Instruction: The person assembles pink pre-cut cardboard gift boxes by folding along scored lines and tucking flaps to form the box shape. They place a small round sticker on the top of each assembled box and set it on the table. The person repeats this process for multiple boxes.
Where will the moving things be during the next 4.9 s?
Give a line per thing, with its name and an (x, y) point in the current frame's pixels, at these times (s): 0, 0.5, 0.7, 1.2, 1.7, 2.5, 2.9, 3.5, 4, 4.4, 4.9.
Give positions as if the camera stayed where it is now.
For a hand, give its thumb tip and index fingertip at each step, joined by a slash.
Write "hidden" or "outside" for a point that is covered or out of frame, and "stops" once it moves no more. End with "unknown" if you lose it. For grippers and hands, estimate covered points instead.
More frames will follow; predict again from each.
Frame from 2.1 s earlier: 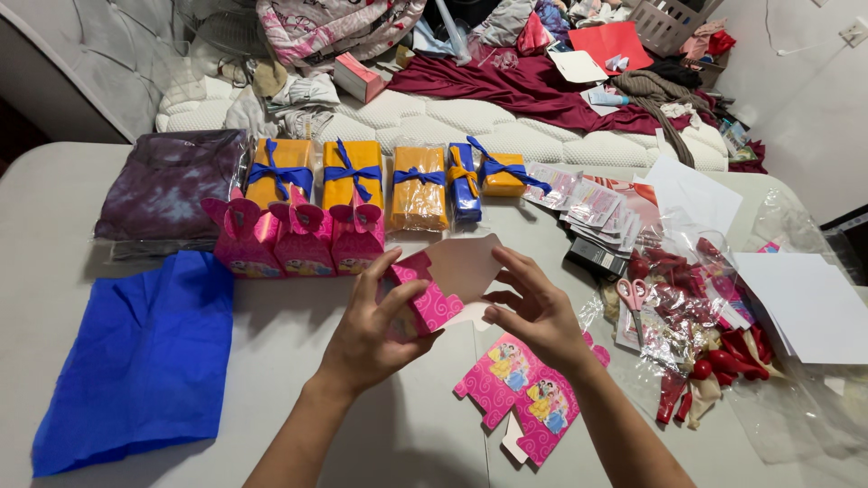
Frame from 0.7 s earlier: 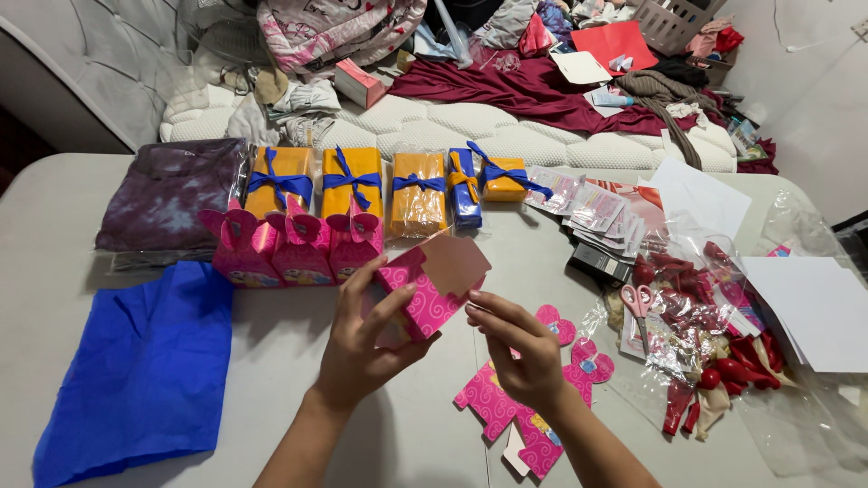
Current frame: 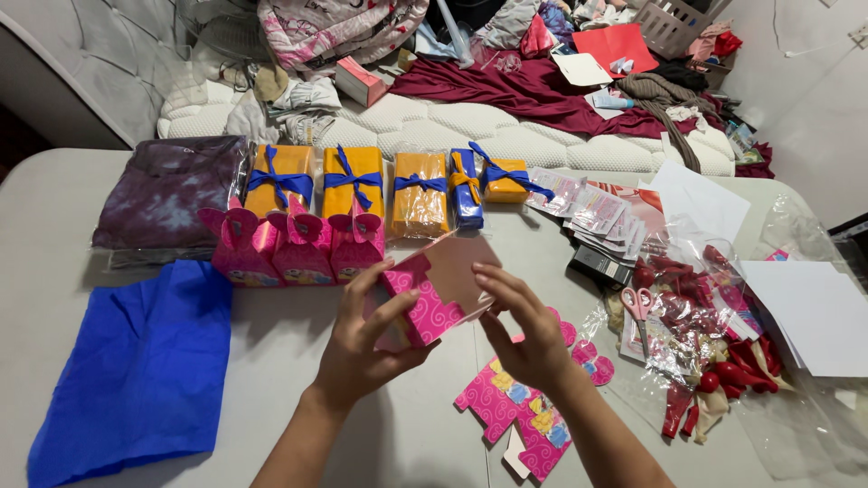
pink princess cardboard gift box: (434, 289) (429, 292) (426, 294) (414, 285) (411, 281) (414, 283) (413, 285) (409, 286) (416, 285) (423, 287) (428, 289)
left hand: (430, 353)/(412, 294) (428, 349)/(421, 301) (431, 353)/(424, 303) (426, 346)/(425, 307) (432, 345)/(432, 310) (435, 351)/(438, 314) (435, 354)/(437, 314) (434, 352)/(437, 314) (422, 336)/(412, 299) (428, 341)/(409, 296) (437, 343)/(414, 295)
right hand: (484, 314)/(481, 281) (479, 301)/(475, 283) (479, 300)/(478, 282) (475, 313)/(470, 300) (475, 326)/(454, 308) (472, 306)/(461, 290) (460, 311)/(451, 290) (455, 309)/(442, 287) (467, 304)/(448, 290) (459, 318)/(442, 301) (465, 322)/(450, 300)

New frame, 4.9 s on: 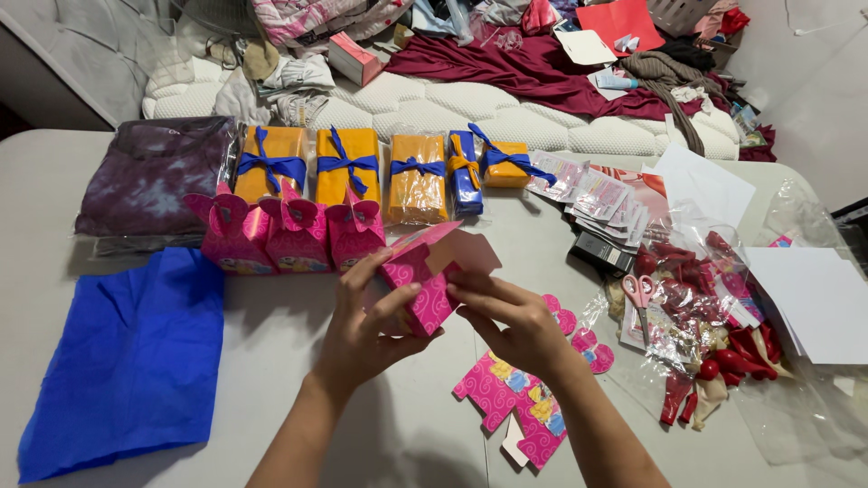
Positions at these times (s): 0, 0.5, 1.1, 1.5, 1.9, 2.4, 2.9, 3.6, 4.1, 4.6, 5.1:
pink princess cardboard gift box: (427, 278) (424, 289) (438, 269) (453, 255) (432, 267) (428, 268) (434, 278) stops
left hand: (437, 333)/(412, 285) (426, 327)/(365, 245) (430, 326)/(373, 256) (459, 353)/(428, 294) (440, 325)/(374, 270) (436, 316)/(363, 250) (436, 334)/(383, 258) (434, 338)/(396, 269) (437, 340)/(400, 290) (435, 343)/(409, 292) (435, 340)/(402, 286)
right hand: (466, 312)/(449, 290) (474, 329)/(507, 232) (463, 318)/(495, 236) (444, 307)/(510, 248) (439, 331)/(461, 282) (437, 345)/(437, 323) (464, 327)/(459, 313) (446, 336)/(449, 305) (448, 326)/(444, 304) (449, 328)/(442, 312) (450, 330)/(455, 296)

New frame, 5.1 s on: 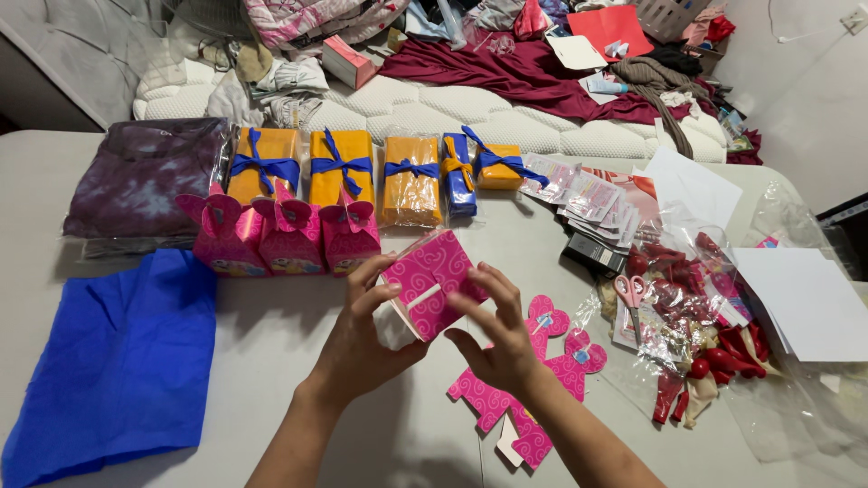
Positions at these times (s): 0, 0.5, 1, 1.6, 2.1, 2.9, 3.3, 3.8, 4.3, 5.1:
pink princess cardboard gift box: (429, 283) (428, 283) (436, 269) (442, 308) (418, 281) (406, 278) (406, 278) (407, 280) (410, 282) (437, 303)
left hand: (429, 341)/(398, 286) (430, 334)/(388, 272) (454, 326)/(387, 279) (440, 365)/(410, 279) (425, 331)/(385, 260) (430, 332)/(401, 266) (431, 331)/(401, 262) (433, 333)/(402, 262) (431, 337)/(410, 276) (447, 361)/(415, 279)
right hand: (444, 330)/(450, 296) (449, 326)/(459, 279) (434, 319)/(503, 237) (470, 353)/(473, 241) (455, 322)/(451, 315) (443, 322)/(431, 295) (444, 321)/(436, 295) (445, 322)/(432, 294) (447, 320)/(429, 298) (461, 319)/(484, 226)

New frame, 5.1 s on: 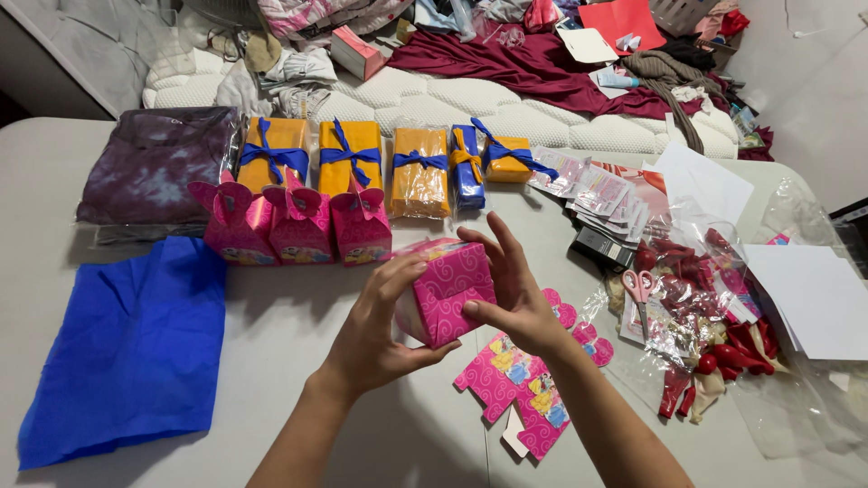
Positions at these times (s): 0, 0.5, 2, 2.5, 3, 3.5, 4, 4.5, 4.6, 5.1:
pink princess cardboard gift box: (443, 291) (449, 305) (452, 306) (456, 305) (437, 302) (479, 287) (469, 278) (429, 256) (429, 259) (446, 285)
left hand: (452, 350)/(422, 266) (446, 336)/(435, 301) (447, 337)/(447, 319) (439, 332)/(414, 275) (405, 316)/(345, 243) (454, 342)/(430, 234) (449, 323)/(424, 246) (425, 314)/(385, 246) (424, 317)/(390, 253) (431, 341)/(411, 278)
right hand: (467, 308)/(491, 215) (468, 347)/(468, 304) (473, 331)/(479, 317) (483, 339)/(493, 248) (472, 348)/(498, 235) (501, 328)/(472, 237) (470, 326)/(440, 258) (494, 285)/(515, 230) (485, 296)/(501, 241) (474, 321)/(482, 277)

